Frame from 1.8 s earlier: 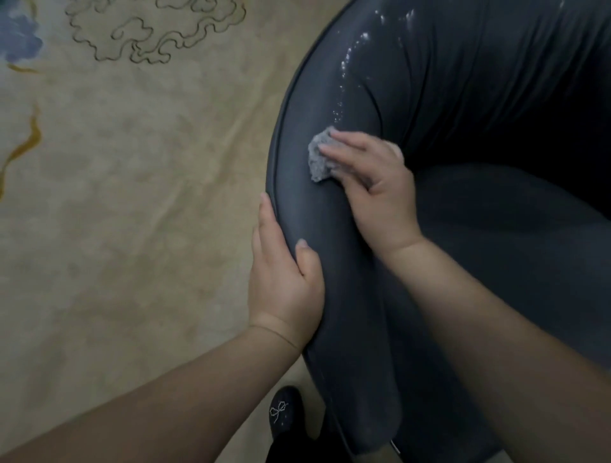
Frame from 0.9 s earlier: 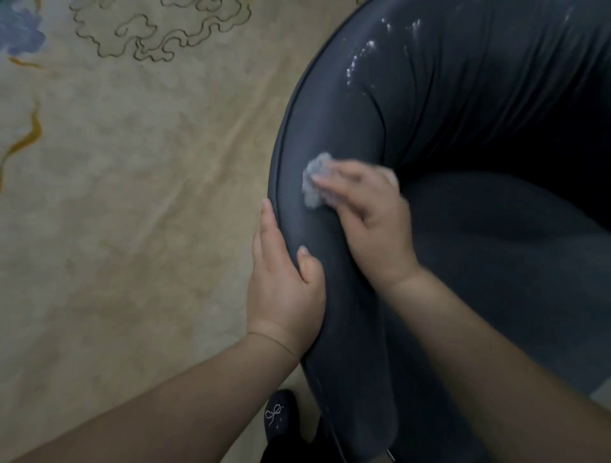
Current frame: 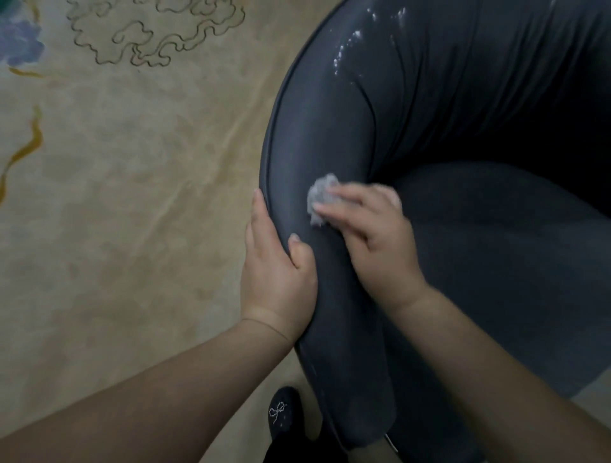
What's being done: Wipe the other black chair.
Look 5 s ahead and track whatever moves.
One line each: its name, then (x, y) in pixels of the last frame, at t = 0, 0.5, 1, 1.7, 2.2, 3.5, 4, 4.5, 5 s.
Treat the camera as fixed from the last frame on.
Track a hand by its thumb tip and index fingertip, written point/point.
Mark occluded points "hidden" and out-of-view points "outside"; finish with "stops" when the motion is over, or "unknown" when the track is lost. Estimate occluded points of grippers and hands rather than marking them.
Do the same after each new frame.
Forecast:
gray cleaning rag: (323, 199) (348, 272) (371, 294) (346, 230) (365, 146) (355, 64) (347, 29) (383, 3) outside
left hand: (291, 233)/(252, 186) (292, 236)/(253, 189) (289, 233)/(249, 189) (299, 204)/(258, 166) (344, 86)/(318, 55) (322, 97)/(330, 20) (316, 90)/(346, 12) (327, 84)/(347, 13) (325, 88)/(344, 11)
right hand: (335, 213)/(320, 203) (357, 284)/(350, 262) (376, 303)/(372, 279) (353, 242)/(348, 216) (367, 150)/(368, 120) (354, 82)/(352, 59) (343, 43)/(337, 23) (381, 18)/outside outside/(350, 0)

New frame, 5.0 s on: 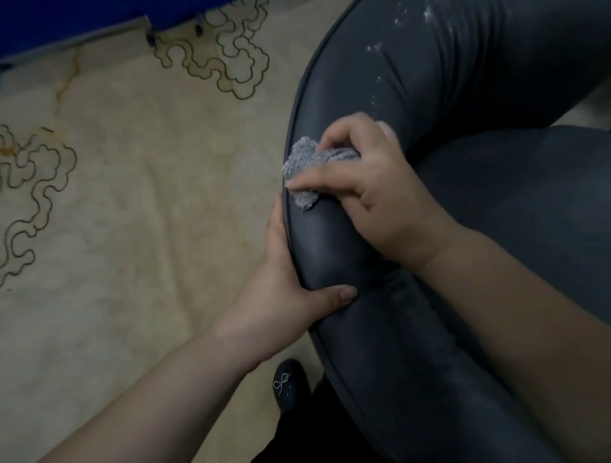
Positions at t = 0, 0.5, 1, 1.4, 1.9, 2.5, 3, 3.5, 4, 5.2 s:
gray cleaning rag: (305, 168) (365, 140) (368, 161) (362, 155) (406, 189) (372, 163) (388, 80) (372, 55) (369, 35) outside
left hand: (349, 291)/(284, 184) (359, 181)/(299, 117) (324, 109)/(302, 77) (318, 115)/(300, 87) (316, 112)/(298, 84) (316, 114)/(298, 85) (324, 107)/(311, 79) (342, 31)/(343, 13) (330, 38)/(338, 16) (409, 8)/outside
right hand: (322, 172)/(295, 180) (373, 160)/(361, 136) (371, 180)/(355, 160) (365, 167)/(349, 160) (404, 204)/(393, 198) (370, 182)/(358, 159) (386, 102)/(382, 71) (373, 74)/(363, 47) (370, 52)/(356, 27) outside

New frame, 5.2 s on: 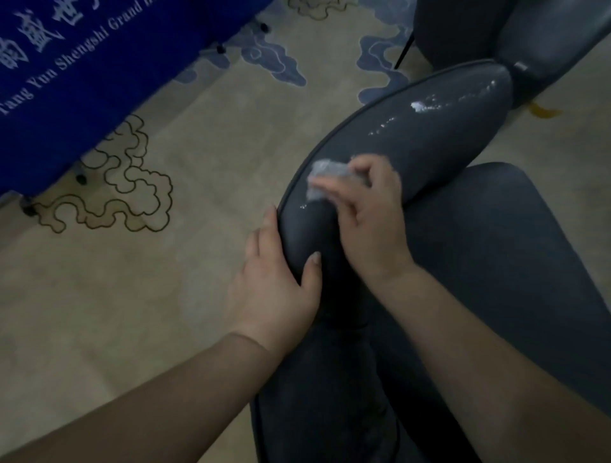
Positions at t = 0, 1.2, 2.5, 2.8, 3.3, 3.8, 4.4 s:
gray cleaning rag: (330, 177) (358, 145) (372, 233) (381, 195) (430, 109) (426, 107) (443, 94)
left hand: (319, 254)/(273, 202) (324, 251)/(277, 197) (346, 170)/(336, 133) (348, 166)/(337, 129) (396, 141)/(388, 94) (401, 152)/(410, 93) (401, 150)/(410, 93)
right hand: (337, 190)/(316, 179) (364, 163)/(344, 150) (371, 251)/(357, 233) (376, 212)/(374, 189) (432, 126)/(446, 96) (426, 117)/(432, 92) (446, 103)/(451, 85)

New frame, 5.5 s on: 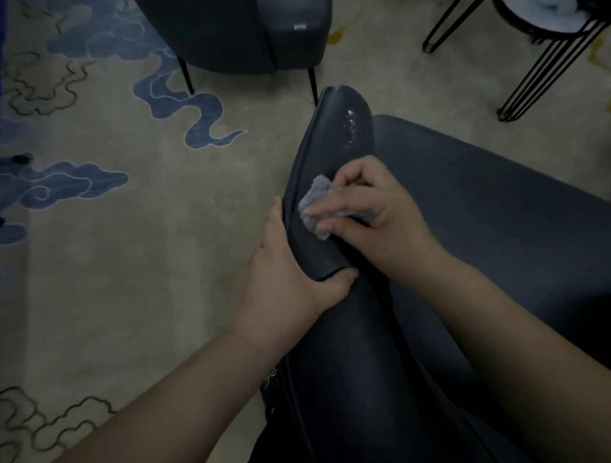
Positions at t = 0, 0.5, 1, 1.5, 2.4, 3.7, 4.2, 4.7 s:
gray cleaning rag: (317, 202) (351, 197) (393, 169) (344, 112) (352, 155) (349, 90) (363, 198) (349, 255)
left hand: (356, 274)/(291, 193) (354, 274)/(284, 190) (358, 182)/(310, 168) (358, 181)/(301, 160) (317, 163)/(301, 156) (308, 165)/(301, 162) (304, 166)/(291, 165) (261, 177)/(259, 173)
right hand: (315, 220)/(309, 200) (342, 218)/(343, 196) (395, 158)/(392, 142) (349, 118)/(343, 95) (356, 161)/(350, 137) (357, 94)/(351, 74) (357, 215)/(355, 186) (350, 263)/(338, 241)

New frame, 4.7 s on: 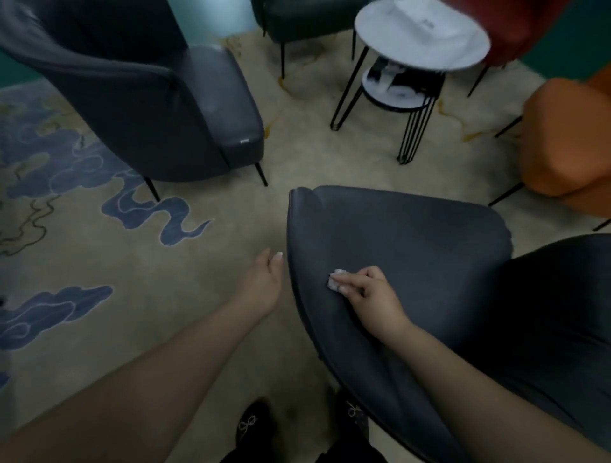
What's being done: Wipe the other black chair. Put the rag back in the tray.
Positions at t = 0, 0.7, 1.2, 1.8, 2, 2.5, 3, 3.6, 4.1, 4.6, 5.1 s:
gray cleaning rag: (338, 281) (283, 191) (286, 117) (270, 53) (280, 40) (356, 13) (394, 8) outside outside (439, 10) (432, 22)
left hand: (277, 254)/(269, 252) (149, 217)/(153, 191) (191, 125)/(191, 115) (197, 55)/(206, 48) (214, 38)/(226, 31) (302, 8)/outside outside outside outside (411, 13)/(423, 7) (408, 25)/(421, 16)
right hand: (340, 285)/(330, 275) (286, 192)/(287, 176) (283, 115)/(286, 107) (269, 46)/(275, 46) (277, 34)/(284, 34) (354, 6)/(362, 0) outside outside outside (438, 9)/(447, 8) (429, 20)/(445, 22)

